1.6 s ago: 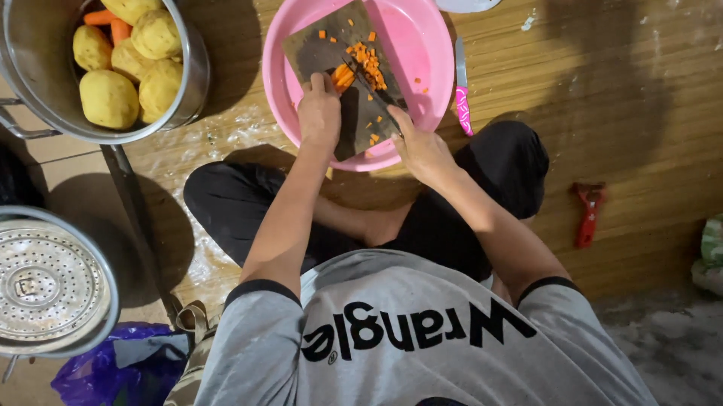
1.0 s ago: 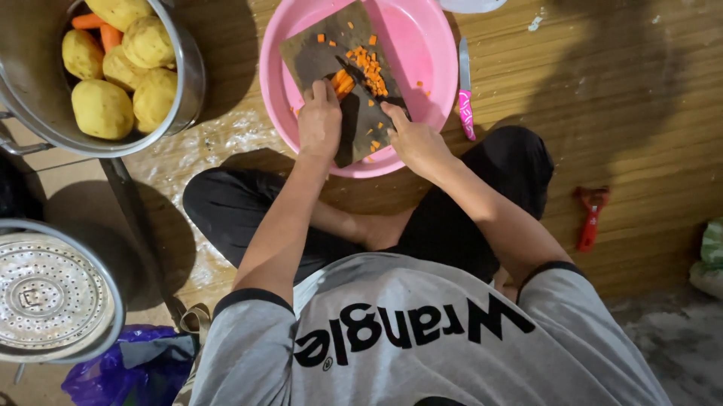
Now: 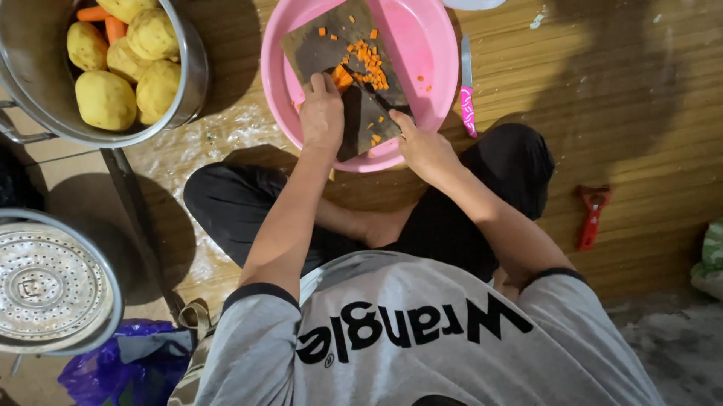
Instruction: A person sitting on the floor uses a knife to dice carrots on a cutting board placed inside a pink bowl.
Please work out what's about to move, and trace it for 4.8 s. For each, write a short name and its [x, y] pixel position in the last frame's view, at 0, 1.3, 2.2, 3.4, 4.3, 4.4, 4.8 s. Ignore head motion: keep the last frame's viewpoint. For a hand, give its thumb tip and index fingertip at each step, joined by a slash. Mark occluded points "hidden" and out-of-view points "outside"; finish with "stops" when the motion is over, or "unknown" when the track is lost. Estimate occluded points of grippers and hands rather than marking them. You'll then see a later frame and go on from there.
black-handled kitchen knife: [376, 98] [367, 106] [361, 101] [357, 101] [352, 107] [351, 109] [345, 101]
bunch of carrot sticks: [340, 79] [334, 82] [327, 79] [320, 80] [316, 84] [316, 86] [311, 81]
left hand: [333, 90]/[326, 83] [328, 83]/[321, 83] [320, 81]/[320, 83] [314, 79]/[308, 79] [308, 89]/[304, 82] stops
right hand: [402, 137]/[395, 112] [391, 144]/[387, 117] [383, 140]/[379, 112] [383, 140]/[373, 111] [376, 149]/[368, 119] [374, 151]/[365, 122] [369, 145]/[362, 113]

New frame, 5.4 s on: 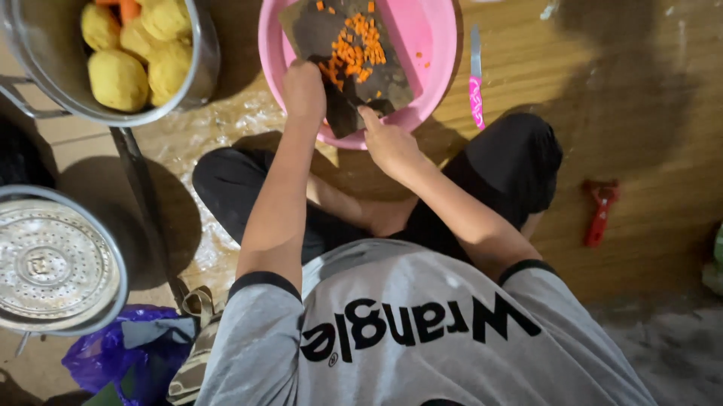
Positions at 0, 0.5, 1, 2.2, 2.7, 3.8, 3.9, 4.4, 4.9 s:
black-handled kitchen knife: [354, 103] [371, 91] [371, 113] [371, 104] [367, 108] [361, 107] [362, 109] [370, 103] [368, 104]
left hand: [311, 72]/[313, 69] [337, 86]/[334, 85] [333, 91]/[329, 89] [332, 89]/[333, 86] [328, 83]/[330, 84] [321, 88]/[323, 84] [322, 90]/[324, 86] [334, 82]/[335, 78] [329, 86]/[334, 77]
right hand: [370, 130]/[368, 105] [388, 130]/[385, 106] [390, 154]/[388, 127] [392, 146]/[391, 120] [383, 142]/[383, 120] [377, 142]/[377, 124] [378, 141]/[377, 123] [386, 144]/[389, 119] [384, 135]/[383, 121]

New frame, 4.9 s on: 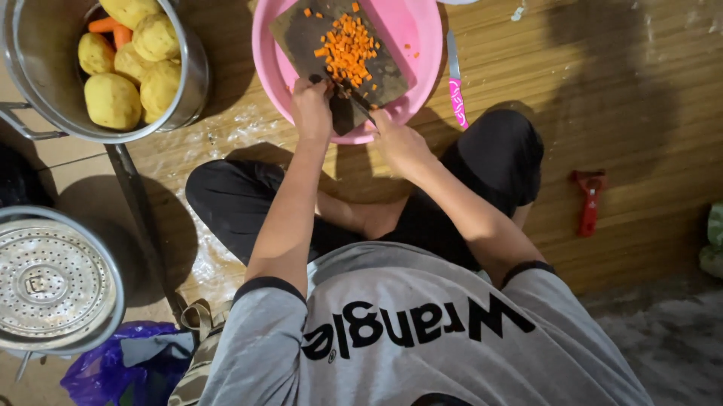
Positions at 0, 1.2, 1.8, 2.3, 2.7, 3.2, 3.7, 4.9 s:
black-handled kitchen knife: [359, 106] [348, 112] [346, 117] [365, 102] [366, 116] [394, 102] outside outside
dark cutting board: [339, 58] [339, 58] [339, 58] [339, 58] [339, 58] [347, 43] outside outside
pile of diced carrots: [348, 48] [348, 48] [348, 48] [348, 48] [348, 48] [352, 38] outside outside
left hand: [320, 90]/[325, 81] [318, 95]/[321, 94] [314, 99]/[314, 92] [324, 93]/[309, 73] [330, 92]/[336, 66] [319, 76]/[312, 71] outside outside
right hand: [376, 136]/[375, 123] [372, 144]/[369, 135] [364, 148]/[366, 139] [384, 138]/[380, 106] [394, 150]/[394, 129] [401, 141]/[404, 124] [433, 58]/[434, 34] outside

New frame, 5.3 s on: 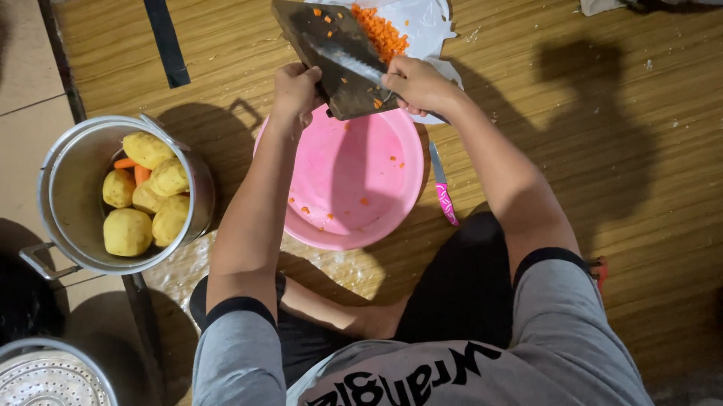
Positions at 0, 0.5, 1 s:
black-handled kitchen knife: [373, 76] [382, 48] [411, 59]
dark cutting board: [336, 59] [337, 61] [315, 87]
left hand: [314, 71]/[321, 71] [313, 74]/[321, 72] [288, 120]/[295, 107]
right hand: [388, 80]/[396, 87] [399, 59]/[401, 64] [421, 67]/[424, 73]

